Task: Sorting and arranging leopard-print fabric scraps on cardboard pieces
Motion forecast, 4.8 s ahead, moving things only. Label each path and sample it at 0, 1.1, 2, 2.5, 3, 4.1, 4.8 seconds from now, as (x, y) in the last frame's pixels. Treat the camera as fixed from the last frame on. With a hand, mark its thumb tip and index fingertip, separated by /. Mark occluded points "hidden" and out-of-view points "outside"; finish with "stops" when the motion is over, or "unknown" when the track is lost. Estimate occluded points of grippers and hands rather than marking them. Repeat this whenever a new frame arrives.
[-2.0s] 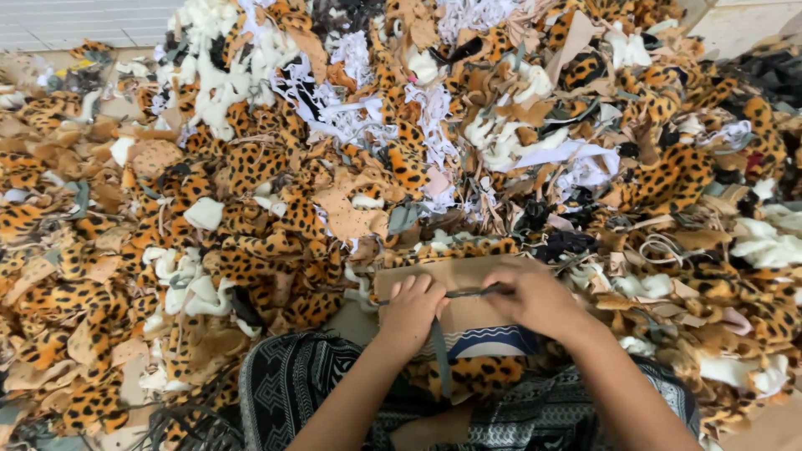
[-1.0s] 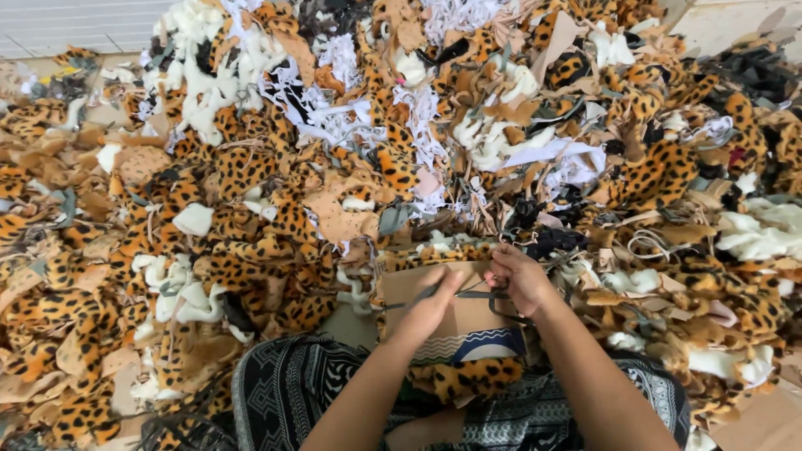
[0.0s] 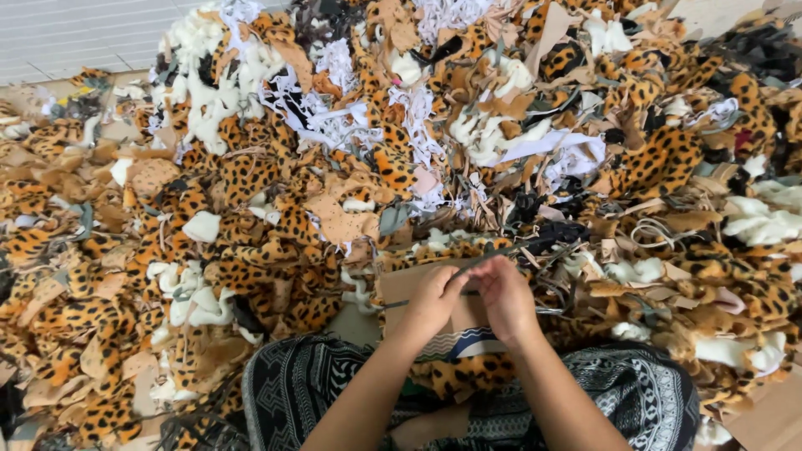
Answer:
dark gray tying strip: (469, 278) (470, 273) (475, 277) (464, 297) (477, 311) (458, 295) (447, 301)
left hand: (466, 278)/(463, 282) (464, 301)/(467, 293) (468, 281)/(468, 287) (464, 286)/(465, 301) (470, 313)/(474, 316) (443, 316)/(444, 331) (422, 295)/(413, 294)
right hand: (494, 257)/(486, 272) (457, 267)/(455, 272) (503, 240)/(486, 246) (477, 304)/(471, 300) (489, 321)/(482, 321) (471, 280)/(473, 279) (459, 304)/(464, 296)

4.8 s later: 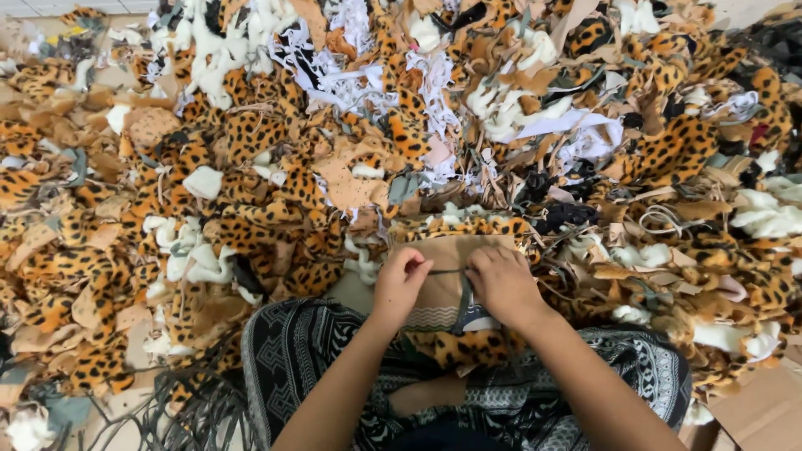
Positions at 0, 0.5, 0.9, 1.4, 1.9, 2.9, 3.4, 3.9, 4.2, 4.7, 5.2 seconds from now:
bundle of leopard-print scraps and cardboard: (461, 291) (468, 247) (492, 194) (506, 192) (471, 260) (461, 286) stops
dark gray tying strip: (456, 272) (492, 206) (526, 159) (546, 160) (471, 244) (483, 272) stops
dark gray tying strip: hidden hidden (453, 299) (486, 310) (468, 308) (434, 304) (465, 287) (489, 263) (477, 202) (445, 240) (436, 207)
left hand: (432, 264)/(422, 263) (366, 261)/(367, 261) (465, 312)/(441, 282) (500, 335)/(484, 333) (485, 363)/(477, 369) (406, 327)/(403, 329) (466, 308)/(467, 298) (440, 269)/(418, 237) (476, 255)/(485, 279) (450, 185)/(458, 213) (423, 171)/(432, 175)
right hand: (468, 276)/(472, 269) (497, 208)/(506, 205) (541, 158)/(556, 155) (564, 157)/(576, 157) (483, 240)/(487, 247) (453, 308)/(448, 316) (470, 286)/(464, 277) (492, 254)/(477, 274) (466, 139)/(458, 173) (498, 204)/(511, 191) (473, 155)/(469, 166)

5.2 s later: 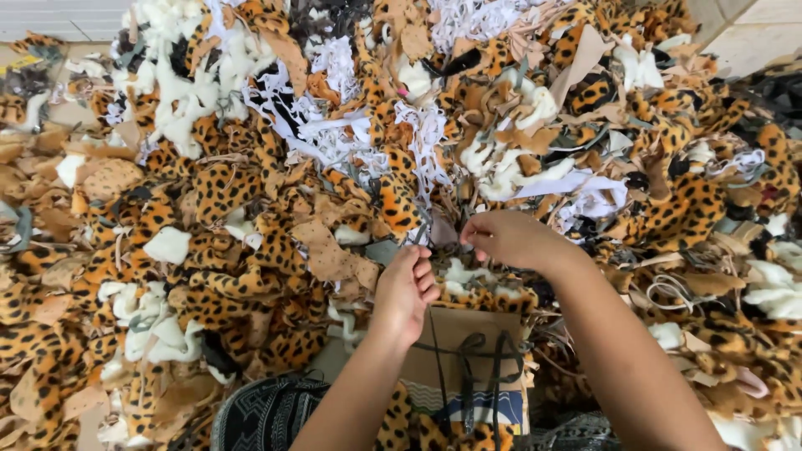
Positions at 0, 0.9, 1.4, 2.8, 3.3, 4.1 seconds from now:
bundle of leopard-print scraps and cardboard: (459, 363) (459, 363) (459, 363) (459, 363) (460, 373) (472, 404)
dark gray tying strip: (429, 294) (444, 313) (451, 326) (487, 321) (505, 316) (489, 364)
left hand: (414, 252)/(424, 257) (461, 271)/(462, 266) (469, 276)/(465, 284) (492, 376)/(469, 383) (460, 360)/(464, 324) (460, 370)/(469, 360)
right hand: (469, 239)/(465, 246) (486, 311)/(476, 314) (455, 246)/(460, 276) (508, 330)/(490, 341) (503, 308)/(497, 329) (500, 366)/(500, 384)

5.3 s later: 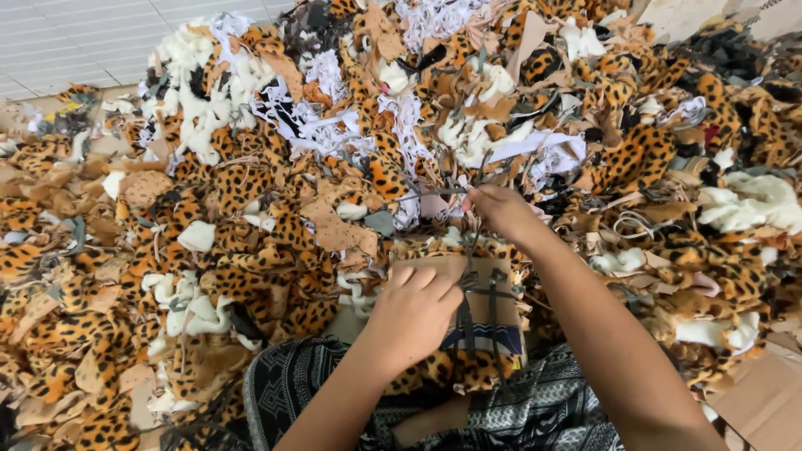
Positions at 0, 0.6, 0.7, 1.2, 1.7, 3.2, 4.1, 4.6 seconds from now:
bundle of leopard-print scraps and cardboard: (454, 313) (443, 294) stops
dark gray tying strip: (471, 244) (445, 236) (447, 261) (446, 264) (445, 274) (446, 271) (457, 263) (457, 287)
left hand: (456, 299)/(447, 303) (450, 265)/(449, 272) (449, 272)/(451, 280) (435, 262)/(434, 277) (416, 270)/(421, 266) (432, 289)/(434, 315) (465, 295)/(459, 302) (449, 286)/(454, 296)
right hand: (472, 191)/(468, 212) (439, 173)/(433, 208) (454, 200)/(464, 156) (510, 223)/(510, 206) (437, 294)/(444, 288) (435, 225)/(454, 244) (444, 252)/(468, 274) (466, 294)/(467, 279)

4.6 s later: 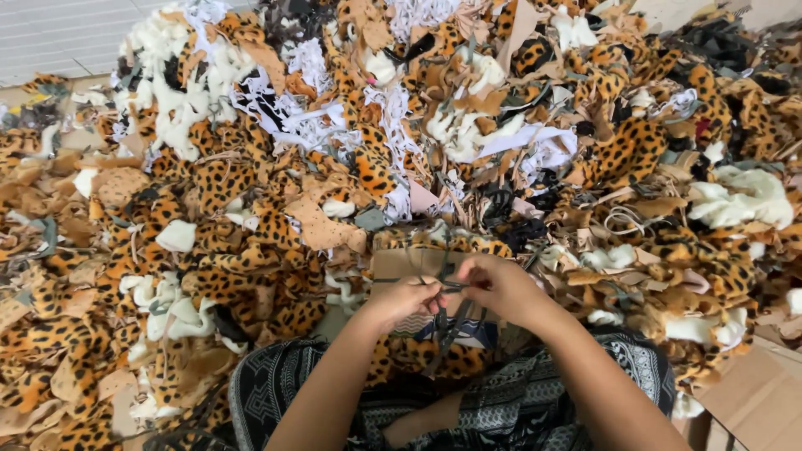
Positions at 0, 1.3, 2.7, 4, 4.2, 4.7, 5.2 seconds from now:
bundle of leopard-print scraps and cardboard: (434, 303) (434, 303) (435, 302) (436, 302) (428, 303) (439, 288) (440, 293)
dark gray tying strip: (449, 287) (443, 278) (445, 266) (447, 283) (444, 279) (441, 260) (443, 276)
left hand: (441, 285)/(446, 295) (425, 285)/(431, 290) (433, 211)/(439, 230) (409, 276)/(351, 253) (412, 255)/(417, 234) (434, 224)/(439, 245) (400, 251)/(399, 227)
right hand: (458, 295)/(458, 279) (451, 284)/(446, 276) (429, 314)/(433, 310) (474, 255)/(512, 243) (434, 336)/(468, 258) (435, 347)/(409, 290) (461, 280)/(461, 268)

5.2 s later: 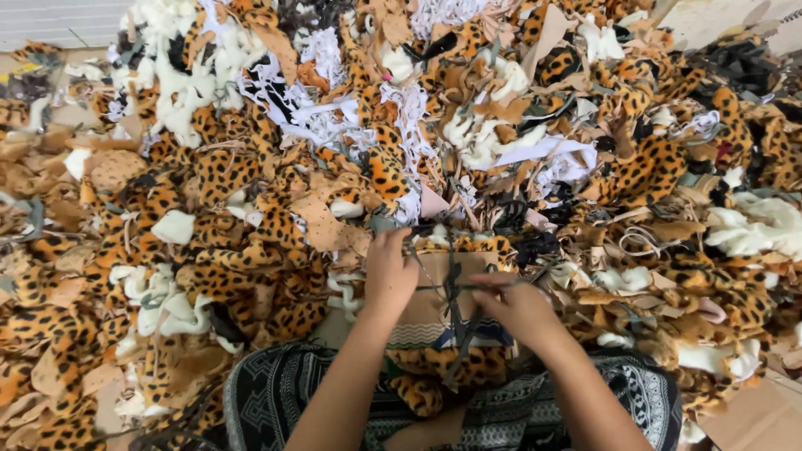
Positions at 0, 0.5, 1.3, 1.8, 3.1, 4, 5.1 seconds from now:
bundle of leopard-print scraps and cardboard: (449, 307) (443, 306) outside outside outside hidden hidden
dark gray tying strip: (451, 288) (447, 274) outside outside hidden hidden hidden
cardboard piece with green print: hidden hidden hidden outside outside outside (473, 250)
left hand: (409, 259)/(409, 234) (437, 302)/(435, 290) outside outside outside outside/(761, 288) (397, 317)/(396, 306)
right hand: (472, 295)/(471, 281) (450, 297)/(458, 289) outside outside outside outside (492, 344)/(496, 338)

